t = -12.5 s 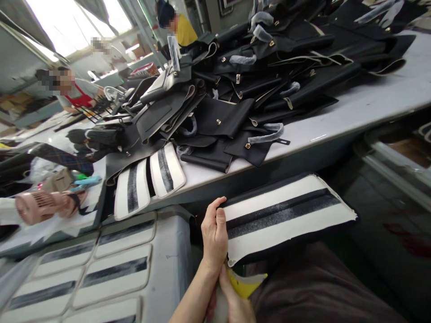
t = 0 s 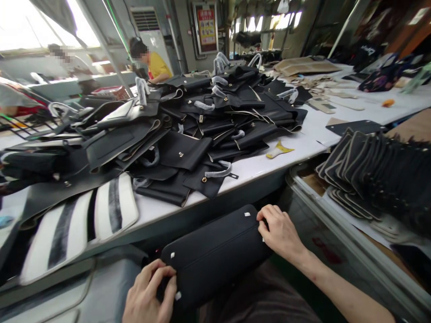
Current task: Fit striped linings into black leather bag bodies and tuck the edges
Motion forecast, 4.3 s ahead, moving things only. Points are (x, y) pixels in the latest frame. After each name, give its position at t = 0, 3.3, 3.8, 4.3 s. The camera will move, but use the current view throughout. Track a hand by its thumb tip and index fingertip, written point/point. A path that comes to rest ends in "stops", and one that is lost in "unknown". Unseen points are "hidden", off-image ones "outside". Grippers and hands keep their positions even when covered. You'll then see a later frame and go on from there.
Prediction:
black leather bag body: (212, 256) (56, 304) hidden outside
right hand: (262, 221)/(260, 222) outside/(27, 302) outside outside

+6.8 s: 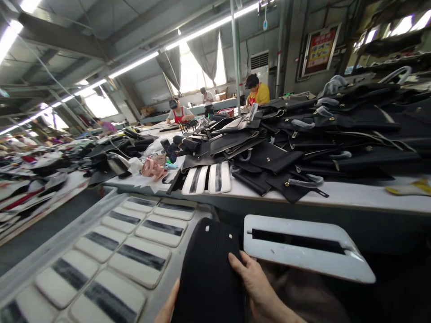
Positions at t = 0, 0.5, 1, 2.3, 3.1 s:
black leather bag body: (210, 274) (211, 253) (217, 248) (220, 283) (224, 278)
right hand: (235, 252)/(228, 247) (229, 239)/(227, 247) (236, 225)/(240, 239) (236, 239)/(242, 253) (241, 259)/(244, 267)

